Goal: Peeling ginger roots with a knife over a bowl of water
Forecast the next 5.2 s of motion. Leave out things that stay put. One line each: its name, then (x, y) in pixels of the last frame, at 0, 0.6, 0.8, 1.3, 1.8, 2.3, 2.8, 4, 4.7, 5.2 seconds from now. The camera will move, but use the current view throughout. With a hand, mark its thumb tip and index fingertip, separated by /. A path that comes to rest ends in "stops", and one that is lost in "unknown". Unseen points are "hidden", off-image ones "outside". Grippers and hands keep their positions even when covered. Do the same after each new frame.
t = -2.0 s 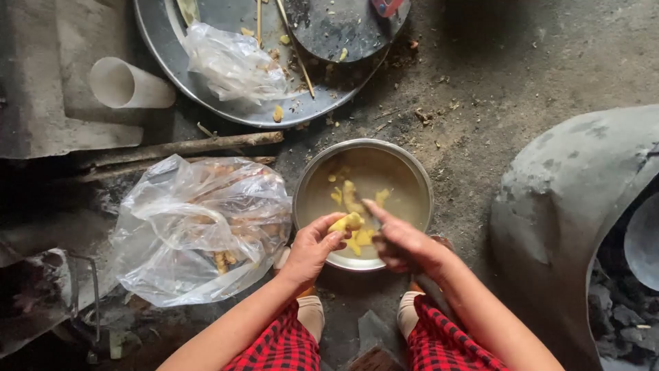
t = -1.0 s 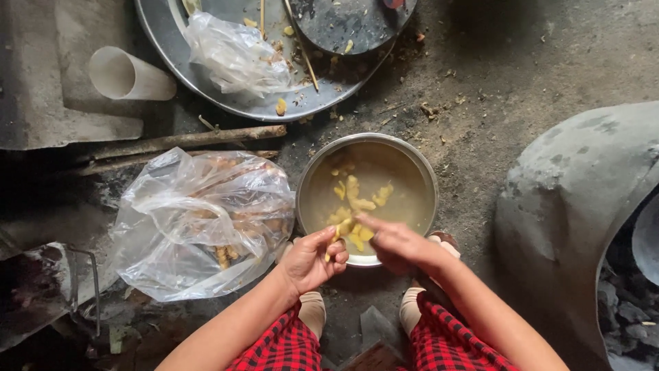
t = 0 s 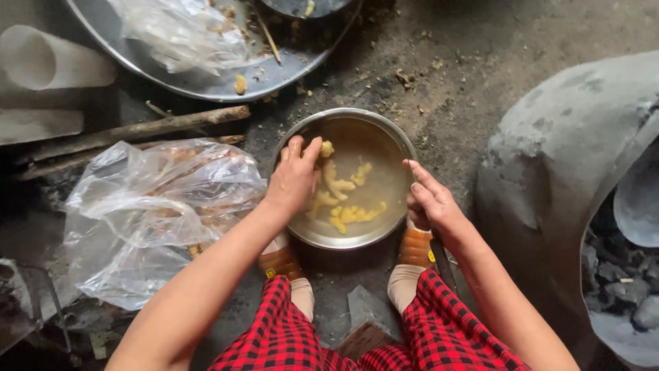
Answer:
kitchen knife: (432, 239) (435, 251) (428, 249) (401, 232) (374, 236) (383, 254) (378, 258) (375, 262) (397, 248) (390, 254)
long curved knobby ginger root: (355, 214) (369, 206) (355, 200) (343, 218) (330, 210) (326, 214) (336, 210) (331, 218) (328, 233) (329, 222)
left hand: (313, 172)/(318, 140) (355, 214)/(360, 202) (346, 195)/(358, 181) (341, 244)/(344, 212) (324, 234)/(329, 213) (320, 225)/(335, 197) (338, 243)/(336, 204) (334, 245)/(331, 224) (332, 254)/(332, 225) (329, 244)/(328, 213)
right hand: (415, 187)/(408, 160) (411, 201)/(404, 175) (398, 209)/(392, 179) (384, 200)/(373, 213) (350, 221)/(340, 201) (353, 236)/(343, 204) (353, 243)/(338, 209) (349, 248)/(334, 215) (372, 212)/(359, 192) (359, 224)/(349, 200)

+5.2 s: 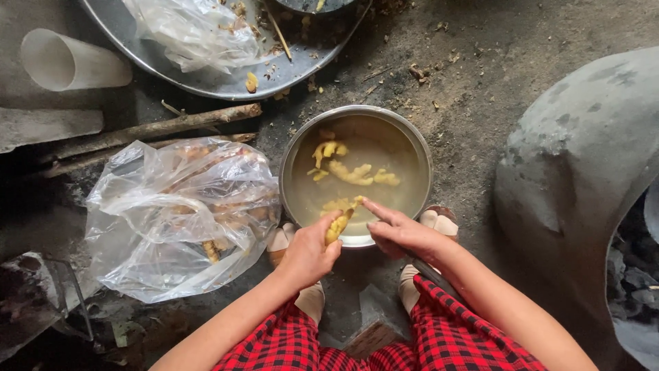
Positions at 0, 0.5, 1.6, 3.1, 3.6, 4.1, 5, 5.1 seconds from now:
kitchen knife: (404, 254) (419, 219) (403, 201) (378, 239) (374, 231) (404, 246) (389, 222) (389, 218)
long curved knobby ginger root: (341, 222) (344, 217) (349, 214) (331, 238) (340, 218) stops
left hand: (341, 243)/(341, 211) (328, 244)/(333, 221) (338, 242)/(339, 219) (313, 232)/(346, 227) (350, 240)/(352, 220) (348, 247)/(354, 233) (344, 235)/(347, 212) (345, 235)/(348, 211)
right hand: (372, 223)/(362, 198) (388, 201)/(387, 174) (390, 205)/(379, 178) (383, 240)/(355, 207) (367, 235)/(361, 183) (381, 224)/(363, 187) (393, 218)/(364, 192) (395, 213)/(366, 192)

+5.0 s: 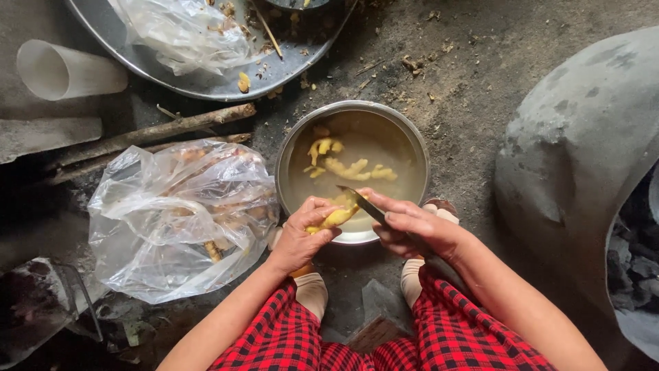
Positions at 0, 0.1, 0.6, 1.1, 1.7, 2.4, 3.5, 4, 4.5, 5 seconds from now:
kitchen knife: (383, 218) (384, 214) (410, 234) (375, 216) (395, 190) (396, 188) (375, 233) (370, 222) (392, 210) (366, 217)
long curved knobby ginger root: (335, 217) (337, 216) (336, 211) (331, 219) (333, 211) (333, 211) (340, 222) (340, 217) (337, 204) (337, 212)
left hand: (341, 233)/(343, 209) (342, 233)/(344, 208) (346, 237)/(349, 222) (338, 240)/(341, 229) (339, 236)/(341, 214) (336, 233)/(332, 209) (324, 232)/(334, 217) (332, 231)/(334, 212) (325, 218)/(330, 204) (329, 222)/(332, 205)
right hand: (387, 214)/(358, 189) (389, 208)/(361, 188) (388, 207)/(370, 176) (366, 227)/(356, 191) (373, 182)/(372, 163) (384, 189)/(382, 159) (380, 236)/(350, 216) (362, 232)/(355, 211) (382, 220)/(378, 180) (362, 228)/(351, 196)

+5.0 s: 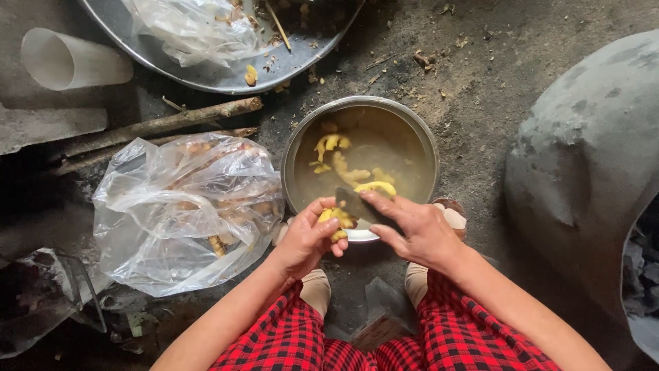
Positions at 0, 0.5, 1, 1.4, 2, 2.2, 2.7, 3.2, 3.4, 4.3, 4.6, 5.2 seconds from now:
kitchen knife: (376, 216) (377, 241) (381, 222) (398, 230) (406, 232) (398, 237) (382, 226) (391, 222) (424, 217) (405, 229) (387, 234) (373, 234)
left hand: (337, 220)/(340, 204) (322, 226)/(337, 211) (350, 242)/(357, 221) (337, 226)/(359, 216) (329, 239)/(364, 226) (325, 244)/(362, 222) (333, 238)/(358, 229) (327, 226)/(358, 235) (319, 224)/(359, 218) (336, 219)/(356, 204) (337, 220)/(347, 193) (355, 237)/(361, 228)
right hand: (371, 227)/(361, 194) (392, 253)/(373, 218) (375, 235)/(366, 200) (381, 242)/(371, 189) (402, 231)/(375, 197) (405, 249)/(376, 204) (377, 242)/(372, 183) (380, 233)/(369, 192) (396, 177)/(395, 158) (382, 229)/(366, 206) (384, 248)/(368, 200) (371, 247)/(359, 208)

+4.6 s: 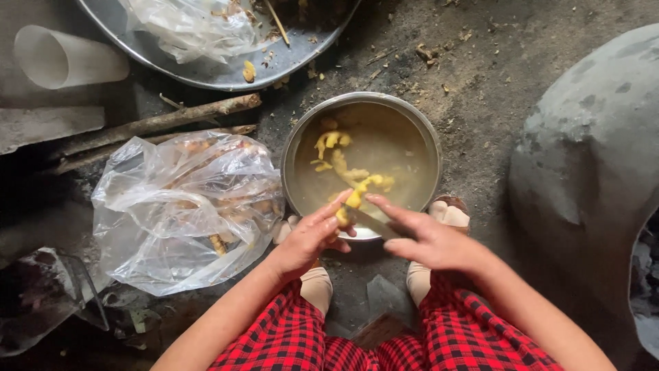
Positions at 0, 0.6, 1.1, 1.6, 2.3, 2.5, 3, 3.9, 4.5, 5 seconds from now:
kitchen knife: (389, 233) (375, 233) (412, 225) (410, 200) (421, 228) (390, 242) (392, 250) (391, 244) (375, 241) (415, 246)
long curved knobby ginger root: (353, 201) (353, 207) (347, 214) (341, 203) (348, 212) (348, 205) (357, 219) (362, 219) (356, 208) (354, 205)
left hand: (338, 219)/(349, 191) (357, 236)/(362, 227) (343, 232)/(358, 211) (341, 232)/(340, 188) (342, 233)/(353, 203) (347, 234)/(346, 191) (343, 242)/(348, 197) (347, 241)/(358, 210) (356, 238)/(333, 177) (353, 236)/(324, 172)
right hand: (386, 248)/(369, 199) (373, 247)/(360, 207) (395, 228)/(385, 191) (392, 194)/(381, 164) (416, 221)/(387, 185) (388, 251)/(366, 208) (410, 265)/(372, 222) (400, 250)/(380, 216) (376, 258)/(365, 200) (399, 239)/(384, 195)

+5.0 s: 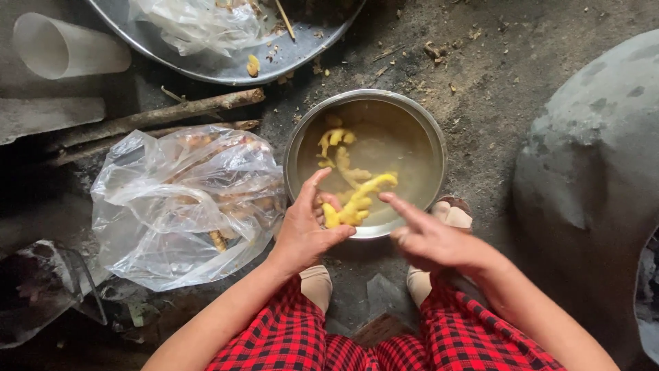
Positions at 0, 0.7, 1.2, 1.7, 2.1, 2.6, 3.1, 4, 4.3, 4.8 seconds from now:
kitchen knife: (417, 245) (415, 229) (392, 243) (411, 209) (399, 248) (401, 252) (409, 250) (421, 208) (411, 249) (434, 231)
long curved knobby ginger root: (356, 203) (361, 205) (352, 202) (354, 207) (357, 201) (358, 204) (357, 203) (350, 206) (355, 218) (347, 226)
left hand: (355, 234)/(327, 168) (353, 230)/(351, 208) (358, 238)/(343, 207) (353, 236)/(342, 208) (351, 225)/(342, 193) (355, 235)/(350, 204) (357, 233)/(346, 200) (350, 235)/(339, 205) (347, 236)/(352, 205) (326, 236)/(352, 217)
right hand: (401, 238)/(387, 193) (398, 215)/(377, 193) (376, 237)/(371, 186) (412, 201)/(386, 199) (382, 238)/(365, 200) (381, 245)/(365, 207) (388, 246)/(374, 199) (422, 207)/(394, 177) (399, 230)/(379, 201) (412, 218)/(397, 176)

